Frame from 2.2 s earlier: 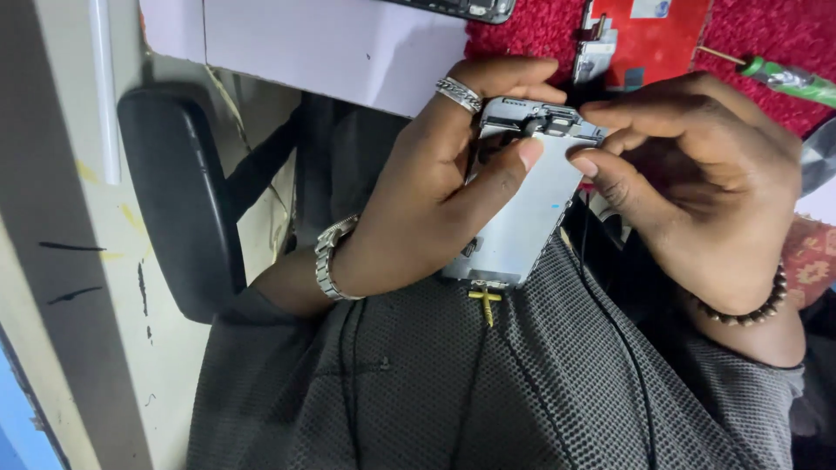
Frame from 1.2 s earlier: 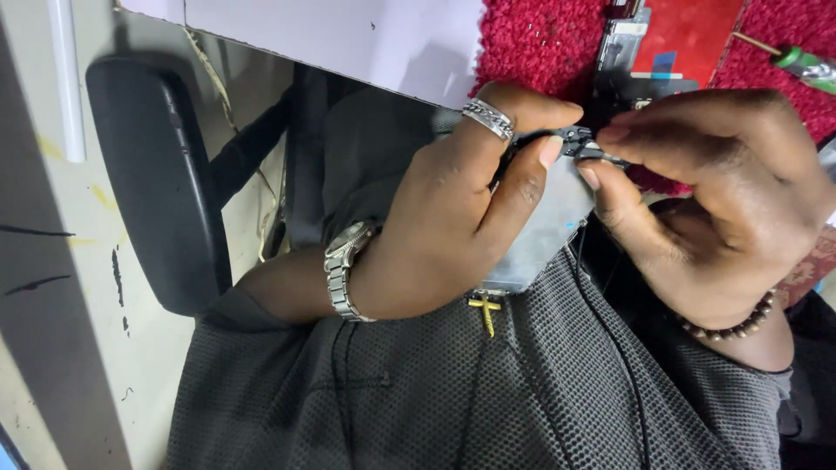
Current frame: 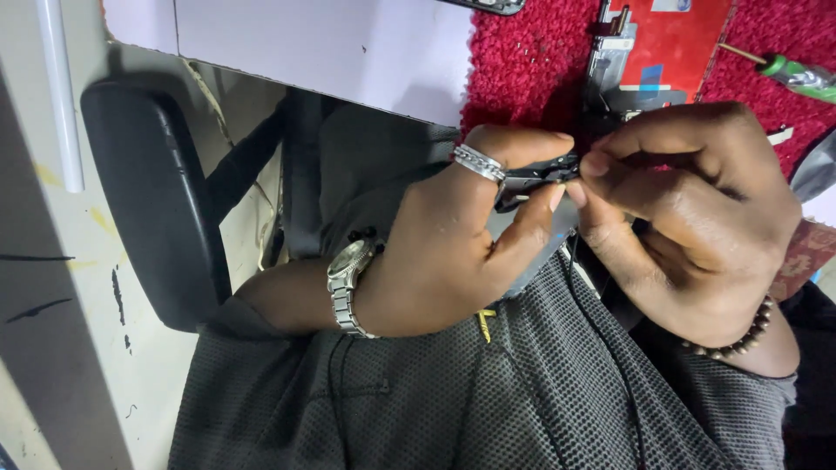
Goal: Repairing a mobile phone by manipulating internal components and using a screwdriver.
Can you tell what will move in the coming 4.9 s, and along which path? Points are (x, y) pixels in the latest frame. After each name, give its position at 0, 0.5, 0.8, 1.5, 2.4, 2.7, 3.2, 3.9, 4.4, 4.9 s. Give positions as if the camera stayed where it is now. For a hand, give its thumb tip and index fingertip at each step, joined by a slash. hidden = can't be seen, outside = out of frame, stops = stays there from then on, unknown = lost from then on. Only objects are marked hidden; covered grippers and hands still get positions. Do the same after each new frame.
phone screen assembly with silver backplate: (546, 238) (552, 234) (548, 231) (547, 239) (564, 244) stops
small black earpiece speaker: hidden hidden hidden (596, 186) (709, 176) (783, 153) (783, 143) (670, 170) (621, 190) (622, 189)
left hand: (556, 192)/(561, 144) (555, 195)/(561, 149) (545, 181)/(556, 140) (546, 178)/(555, 148) (555, 181)/(558, 154) (555, 187)/(558, 158) (555, 189)/(558, 163) (561, 184)/(563, 154) (563, 181)/(570, 155) (567, 184)/(570, 156)
right hand: (581, 186)/(593, 183) (581, 191)/(596, 179) (575, 186)/(595, 178) (582, 180)/(623, 167) (727, 184)/(707, 153) (792, 195)/(766, 134) (816, 159)/(799, 137) (663, 174)/(699, 157) (612, 201)/(659, 177) (622, 196)/(654, 185)

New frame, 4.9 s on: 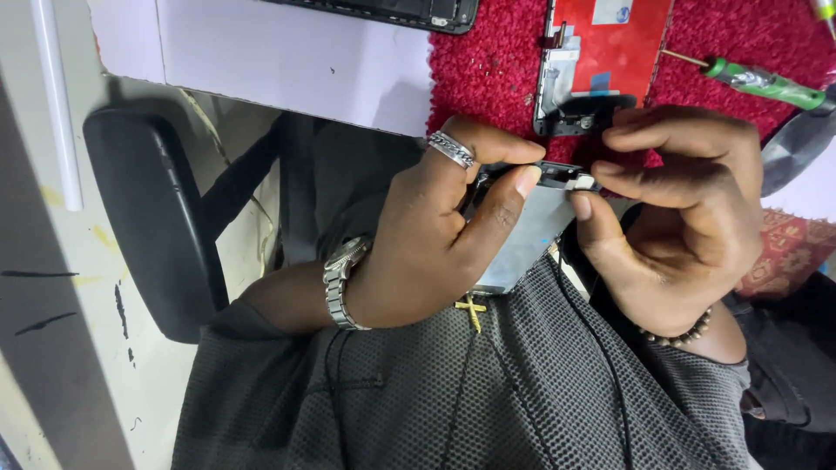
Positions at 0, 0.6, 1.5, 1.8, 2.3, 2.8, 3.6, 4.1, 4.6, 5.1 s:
phone screen assembly with silver backplate: (526, 232) (528, 238) (525, 245) (525, 247) (525, 252) (513, 260) (514, 265) (509, 235) (529, 297) (528, 272)
small black earpiece speaker: (583, 181) (570, 190) (559, 195) (561, 197) (559, 202) (550, 208) (544, 218) hidden hidden hidden
left hand: (526, 177)/(529, 151) (531, 183)/(536, 156) (529, 189)/(536, 165) (530, 190)/(537, 168) (527, 198)/(536, 176) (522, 209)/(527, 179) (525, 225)/(505, 195) (522, 237)/(507, 211) (513, 314)/(506, 295) (513, 292)/(498, 279)
right hand: (583, 188)/(612, 175) (565, 197)/(594, 180) (558, 203)/(592, 187) (559, 203)/(588, 191) (550, 212)/(588, 193) (537, 220)/(565, 191) (533, 239)/(567, 201) (549, 240)/(558, 217) (537, 303)/(600, 312) (538, 280)/(576, 284)

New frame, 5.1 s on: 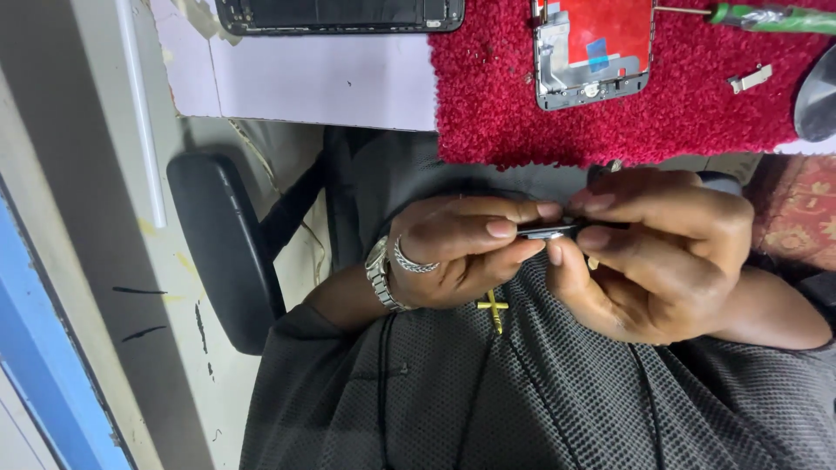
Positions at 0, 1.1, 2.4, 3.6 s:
phone screen assembly with silver backplate: (543, 231) (562, 206) (529, 220) (520, 212)
left hand: (533, 254)/(505, 231) (549, 227)/(520, 203) (513, 173)/(502, 163) (497, 161)/(515, 133)
right hand: (559, 242)/(598, 240) (578, 214)/(668, 211) (583, 176)/(593, 156) (544, 159)/(556, 144)

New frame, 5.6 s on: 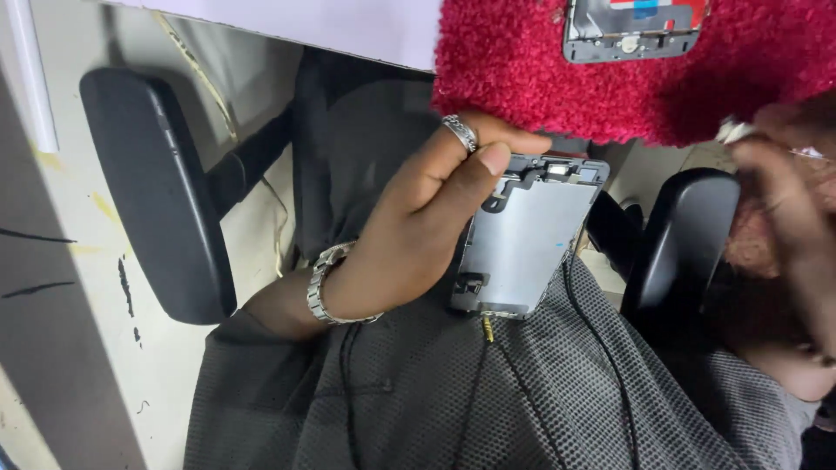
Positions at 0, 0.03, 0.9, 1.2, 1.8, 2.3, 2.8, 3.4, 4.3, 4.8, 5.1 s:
phone screen assembly with silver backplate: (522, 235) (524, 234) (535, 235) (530, 235) (529, 233) (527, 237) (532, 249) (542, 244) (541, 251) (541, 242) (540, 244)
small silver metal bracket: (734, 131) (719, 141) (599, 178) (580, 180) (565, 176) (557, 173) (576, 179) (597, 187) (591, 184) stops
left hand: (499, 150)/(543, 143) (500, 150)/(544, 142) (518, 152)/(557, 144) (517, 153)/(556, 142) (518, 154)/(558, 144) (525, 162)/(562, 149) (555, 190)/(558, 158) (549, 192)/(548, 164) (556, 203)/(547, 169) (548, 198)/(542, 168) (550, 199)/(542, 165)
right hand: (735, 137)/(744, 125) (718, 154)/(720, 144) (602, 183)/(621, 178) (586, 187)/(594, 179) (580, 194)/(584, 184) (573, 189)/(584, 192) (572, 196)/(584, 200) (573, 217)/(613, 187) (576, 200)/(586, 208) (603, 199)/(603, 170) (579, 204)/(600, 178)

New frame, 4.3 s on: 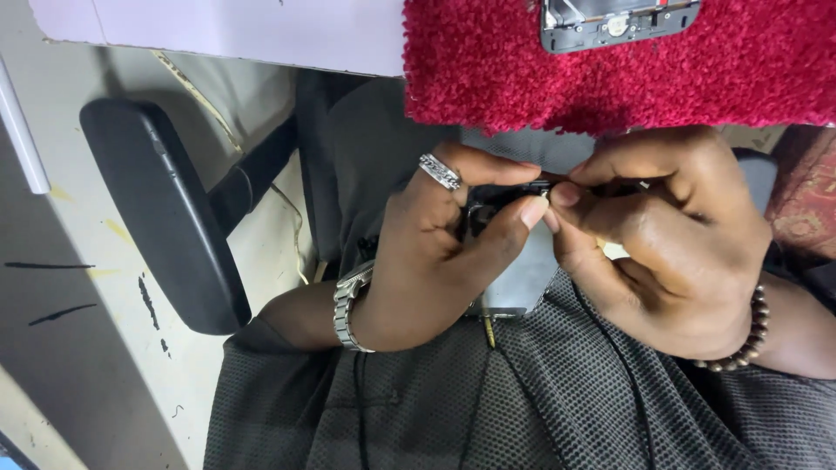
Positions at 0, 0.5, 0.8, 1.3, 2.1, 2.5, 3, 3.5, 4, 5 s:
phone screen assembly with silver backplate: (525, 261) (524, 251) (523, 253) (529, 253) (527, 253) (527, 253) (529, 251) (503, 262) (517, 271) (491, 257)
small silver metal bracket: (552, 200) (549, 199) (547, 199) (548, 201) (549, 198) (549, 197) (550, 191) (527, 196) (542, 206) (512, 211)
left hand: (537, 210)/(525, 174) (528, 205)/(516, 175) (529, 207)/(517, 172) (530, 211)/(518, 175) (532, 207)/(518, 171) (533, 209)/(522, 172) (531, 203)/(520, 168) (504, 188)/(503, 164) (531, 207)/(526, 180) (505, 242)/(499, 186)
right hand: (559, 205)/(570, 212) (588, 202)/(587, 170) (563, 208)/(583, 179) (567, 210)/(592, 206) (571, 207)/(582, 194) (572, 202)/(580, 193) (565, 203)/(596, 198) (631, 198)/(643, 179) (556, 211)/(563, 183) (527, 215)/(541, 210)

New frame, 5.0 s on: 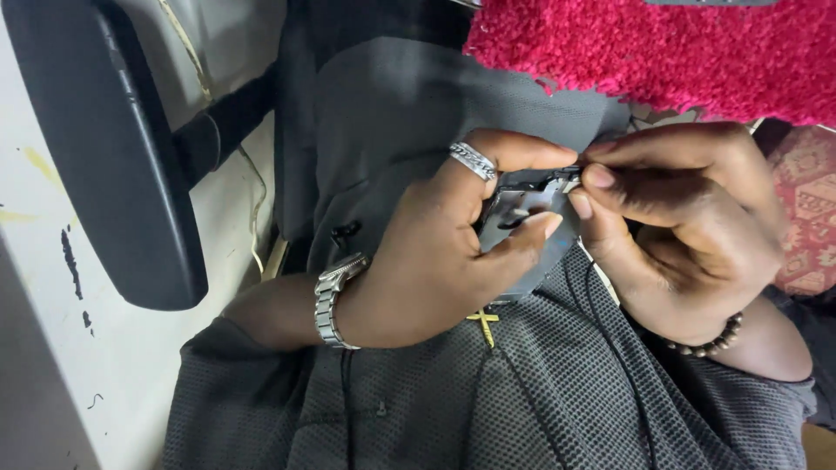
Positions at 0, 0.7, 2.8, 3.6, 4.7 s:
phone screen assembly with silver backplate: (533, 235) (541, 236) (553, 125) (579, 112) (581, 129)
left hand: (551, 219)/(555, 156) (555, 213)/(559, 160) (550, 45)/outside (592, 50)/outside (608, 57)/outside
right hand: (578, 192)/(597, 187) (577, 193)/(602, 194) outside (615, 39)/(640, 17) (651, 59)/(658, 38)

